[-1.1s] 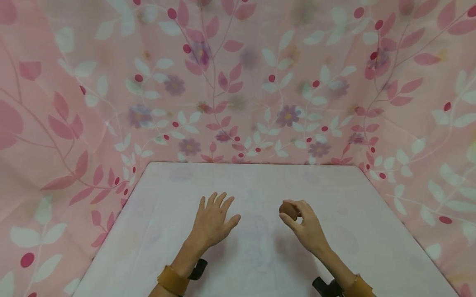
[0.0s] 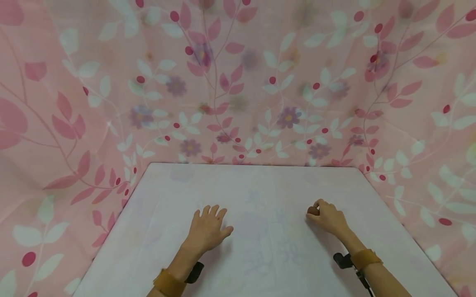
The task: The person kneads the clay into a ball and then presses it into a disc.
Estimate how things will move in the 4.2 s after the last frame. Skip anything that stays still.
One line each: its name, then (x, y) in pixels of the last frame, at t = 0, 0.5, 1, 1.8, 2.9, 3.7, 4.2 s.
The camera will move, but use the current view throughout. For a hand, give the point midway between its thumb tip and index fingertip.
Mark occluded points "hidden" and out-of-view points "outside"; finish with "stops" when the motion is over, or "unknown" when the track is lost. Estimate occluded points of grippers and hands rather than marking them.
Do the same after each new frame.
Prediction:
right hand: (311, 214) (312, 214) (311, 214) (305, 209) (301, 205) (298, 202) (296, 200)

